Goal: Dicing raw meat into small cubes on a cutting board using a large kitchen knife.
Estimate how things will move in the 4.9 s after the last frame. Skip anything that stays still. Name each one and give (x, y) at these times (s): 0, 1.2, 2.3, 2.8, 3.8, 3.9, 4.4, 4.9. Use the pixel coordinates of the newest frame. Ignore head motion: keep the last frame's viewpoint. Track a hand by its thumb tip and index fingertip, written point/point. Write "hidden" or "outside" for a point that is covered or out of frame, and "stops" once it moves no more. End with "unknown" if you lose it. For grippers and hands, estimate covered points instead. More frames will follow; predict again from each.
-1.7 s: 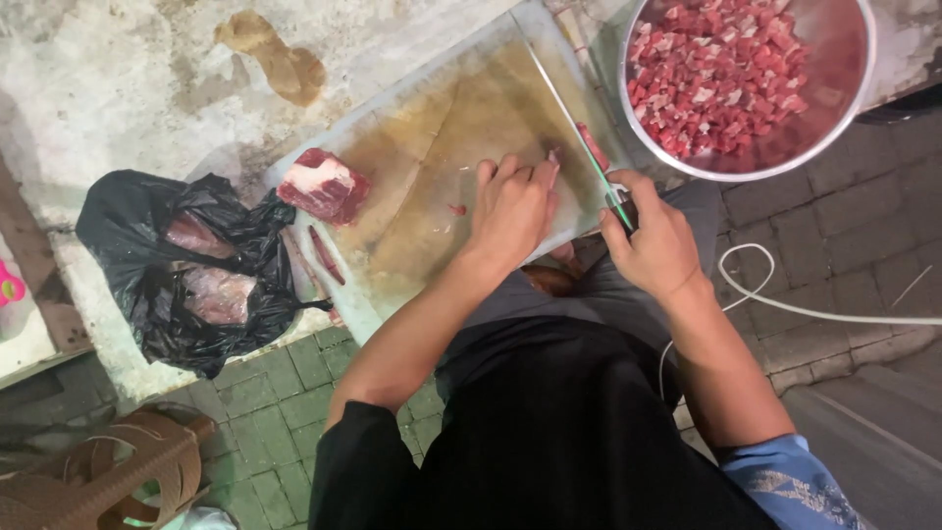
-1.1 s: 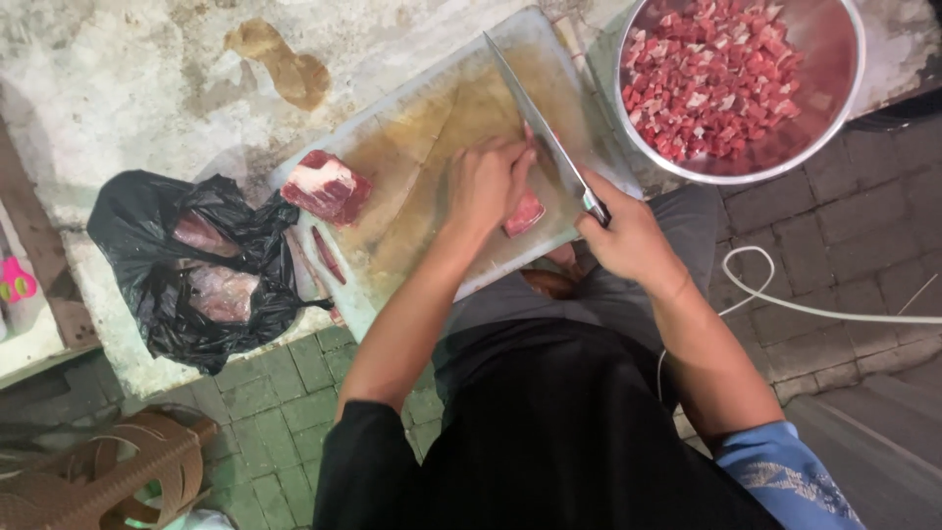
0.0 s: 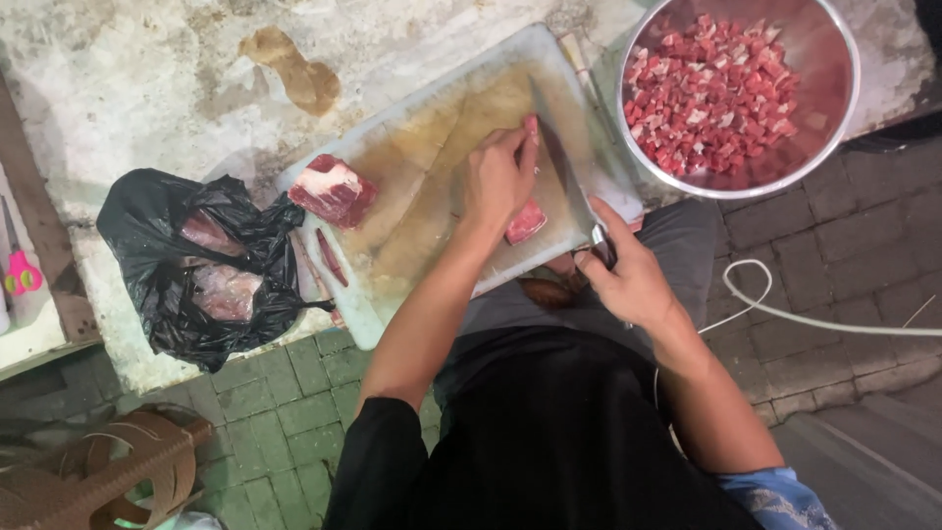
large kitchen knife: (570, 180) (542, 219) (509, 182) (506, 171) (517, 209) (482, 172) (501, 157) (488, 185)
small slab of raw meat: (524, 221) (517, 210) (495, 206) (502, 225) (499, 203) (497, 215) (494, 221) (495, 222)
strip of raw meat: (531, 130) (514, 120) stops
left hand: (535, 139)/(534, 136) (535, 229)/(516, 198) (518, 209)/(491, 187) (530, 235)/(508, 213) (519, 218)/(499, 195) (520, 223)/(501, 198) (516, 238)/(501, 215) (513, 233)/(504, 216)
right hand: (577, 257)/(591, 201) (584, 290)/(567, 246) (557, 260)/(540, 216) (553, 248)/(540, 193) (574, 280)/(545, 228) (530, 237)/(503, 184) (542, 233)/(530, 171) (545, 268)/(526, 216)

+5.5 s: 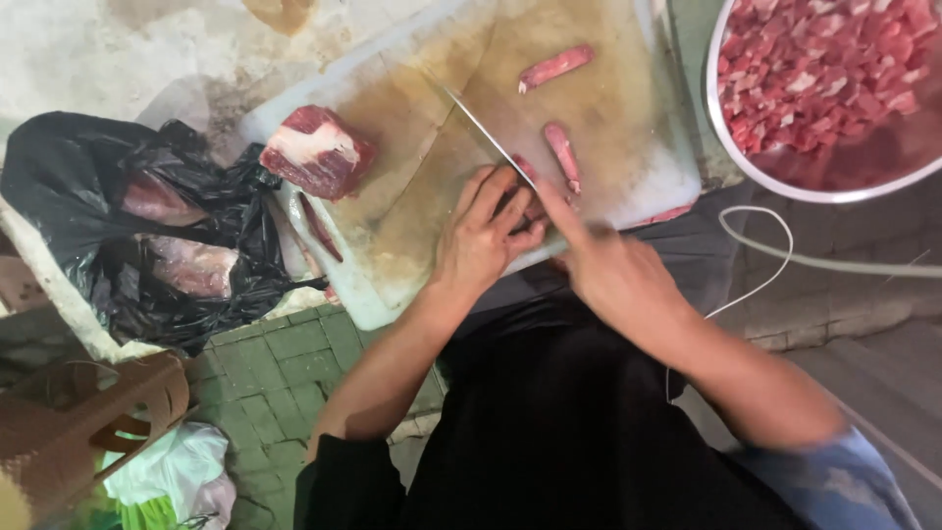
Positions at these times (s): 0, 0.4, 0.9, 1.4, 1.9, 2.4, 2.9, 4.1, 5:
large kitchen knife: (500, 150) (492, 141) (564, 126) (648, 119) (730, 105) (718, 93) (710, 114) (556, 215) (521, 172)
small slab of raw meat: (527, 191) (532, 213) (534, 227) (541, 230) (541, 230) (541, 230) (541, 230) (533, 213) (523, 188)
strip of raw meat: (562, 155) (562, 155) (562, 155) (577, 175) (560, 95) (574, 82) (560, 70) stops
thin strip of raw meat: hidden hidden (559, 196) (586, 178) (560, 119) (579, 151) (575, 88) (563, 89) (563, 89)
left hand: (544, 214)/(532, 189) (545, 220)/(532, 203) (547, 227)/(540, 210) (572, 173)/(575, 165) (558, 114)/(549, 92) (566, 110)/(561, 97) (563, 105)/(559, 107) (536, 232)/(536, 211) (532, 213)/(528, 190)
right hand: (563, 257)/(540, 183) (574, 240)/(543, 175) (607, 230)/(612, 136) (660, 232)/(687, 167) (700, 223)/(735, 159) (695, 217)/(731, 149) (686, 245)/(714, 188) (610, 304)/(594, 254) (580, 263)/(548, 193)

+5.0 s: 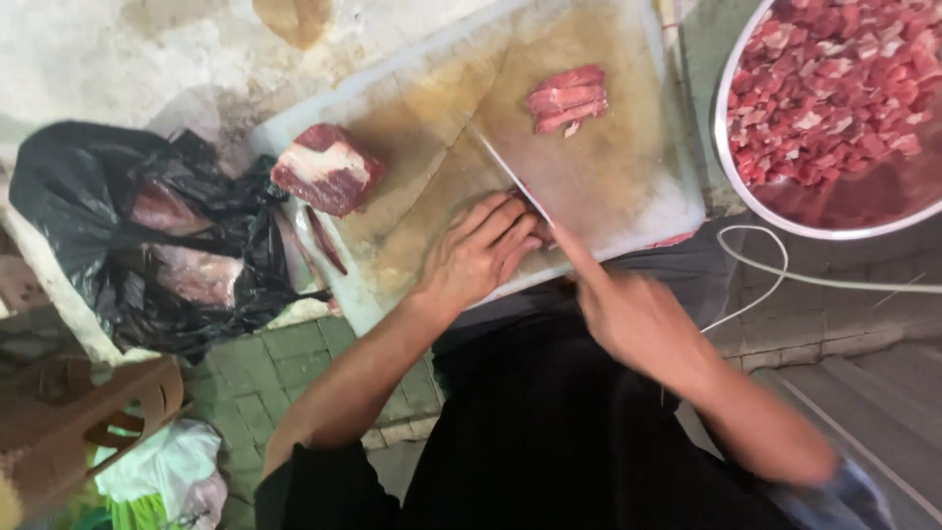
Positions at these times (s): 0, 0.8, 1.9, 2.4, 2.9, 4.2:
large kitchen knife: (530, 199) (569, 200) (541, 222) (564, 196) (539, 236) (506, 170)
small slab of raw meat: (533, 218) (536, 253) (530, 233) (532, 255) hidden hidden
left hand: (540, 241)/(537, 218) (538, 260)/(537, 240) (536, 244)/(534, 226) (535, 254)/(533, 244) (536, 251)/(535, 240) (539, 258)/(548, 239)
right hand: (586, 291)/(557, 221) (606, 295)/(604, 219) (603, 315)/(578, 250) (594, 285)/(589, 203) (595, 330)/(574, 264) (568, 282)/(546, 210)

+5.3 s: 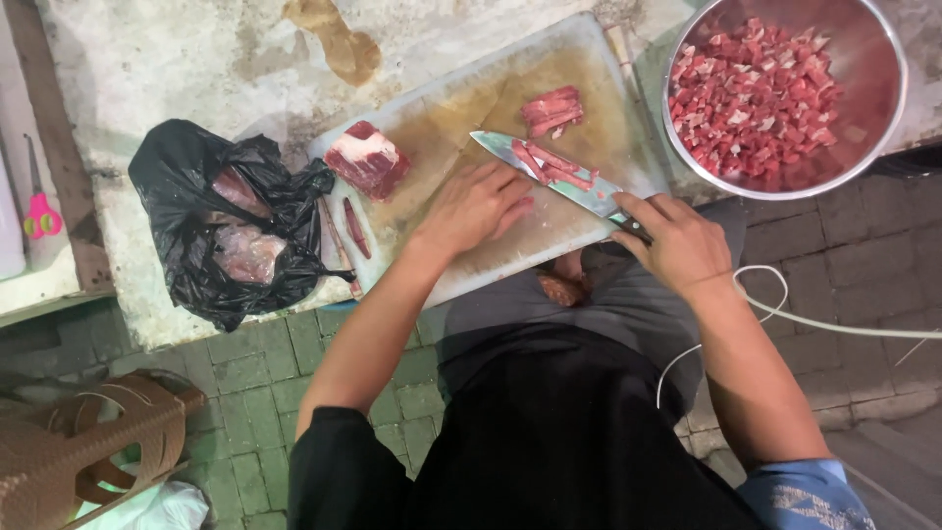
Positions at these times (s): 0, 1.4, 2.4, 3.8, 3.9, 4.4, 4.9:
large kitchen knife: (562, 181) (603, 134) (627, 165) (587, 181) (588, 184) (586, 183) (574, 137)
strip of raw meat: (553, 110) (553, 110) (539, 163) (572, 170) (571, 172) (572, 161) (573, 162)
bunch of thin meat strips: (549, 163) (465, 222) (436, 204) stops
left hand: (532, 205)/(524, 190) (452, 213)/(458, 214) (528, 173)/(535, 164) (569, 188)/(573, 174) (569, 185)/(573, 174) stops
right hand: (618, 237)/(619, 196) (630, 218)/(646, 186) (642, 245)/(660, 218) (635, 271)/(621, 231) (633, 272)/(618, 234) (636, 267)/(618, 230) (615, 224)/(603, 181)

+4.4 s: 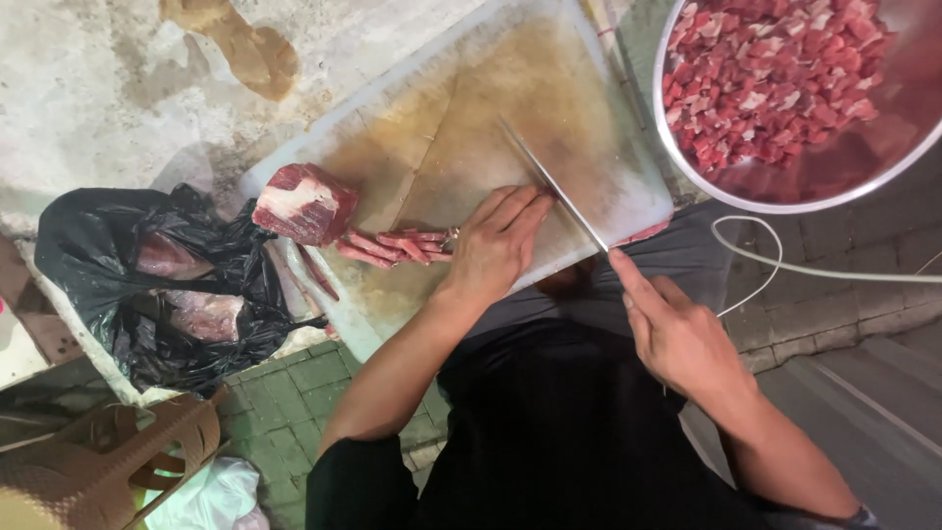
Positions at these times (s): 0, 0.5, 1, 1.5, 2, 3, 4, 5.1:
large kitchen knife: (568, 203) (547, 159) (550, 199) (519, 159) (531, 188) (516, 184) (484, 151) (572, 234)
left hand: (540, 213)/(551, 201) (543, 222)/(553, 207) (545, 219)/(549, 210) (543, 220)/(546, 209) (544, 223)/(545, 213) (538, 230)/(538, 221) (530, 221)/(534, 218) (537, 221)/(540, 210)
right hand: (631, 301)/(609, 259) (605, 257)/(586, 212) (619, 291)/(593, 250) (581, 245)/(562, 200) (602, 278)/(578, 232) (592, 273)/(566, 226) (552, 237)/(527, 191) (642, 326)/(621, 281)

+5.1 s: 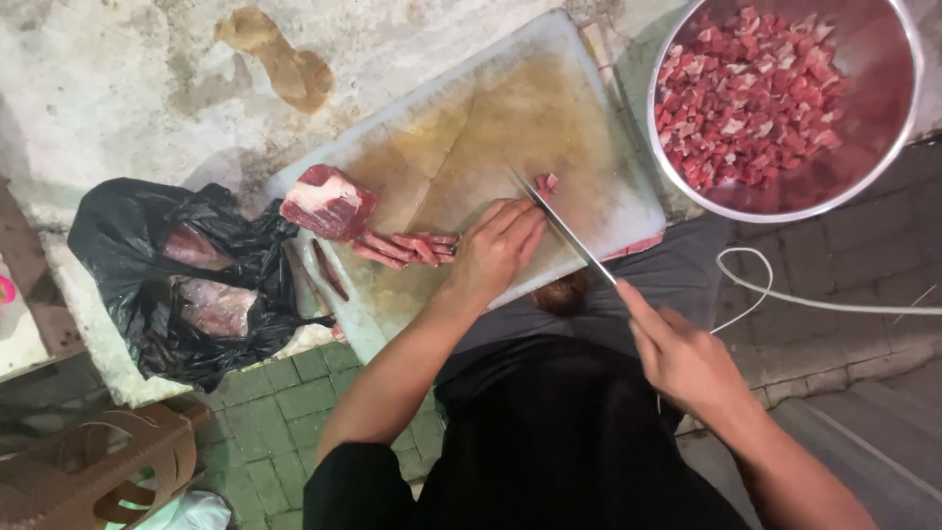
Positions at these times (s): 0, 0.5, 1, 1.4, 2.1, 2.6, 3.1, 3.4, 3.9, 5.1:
large kitchen knife: (574, 240) (531, 190) (540, 204) (569, 253) (552, 228) (534, 209) (526, 198) (563, 241) (532, 193) (530, 213)
right hand: (638, 328)/(618, 284) (582, 274)/(568, 234) (604, 294)/(583, 254) (634, 339)/(610, 297) (607, 302)/(585, 264) (585, 279)/(566, 237) (574, 273)/(555, 231) (628, 328)/(607, 287) (591, 277)/(571, 234) (581, 287)/(557, 243)

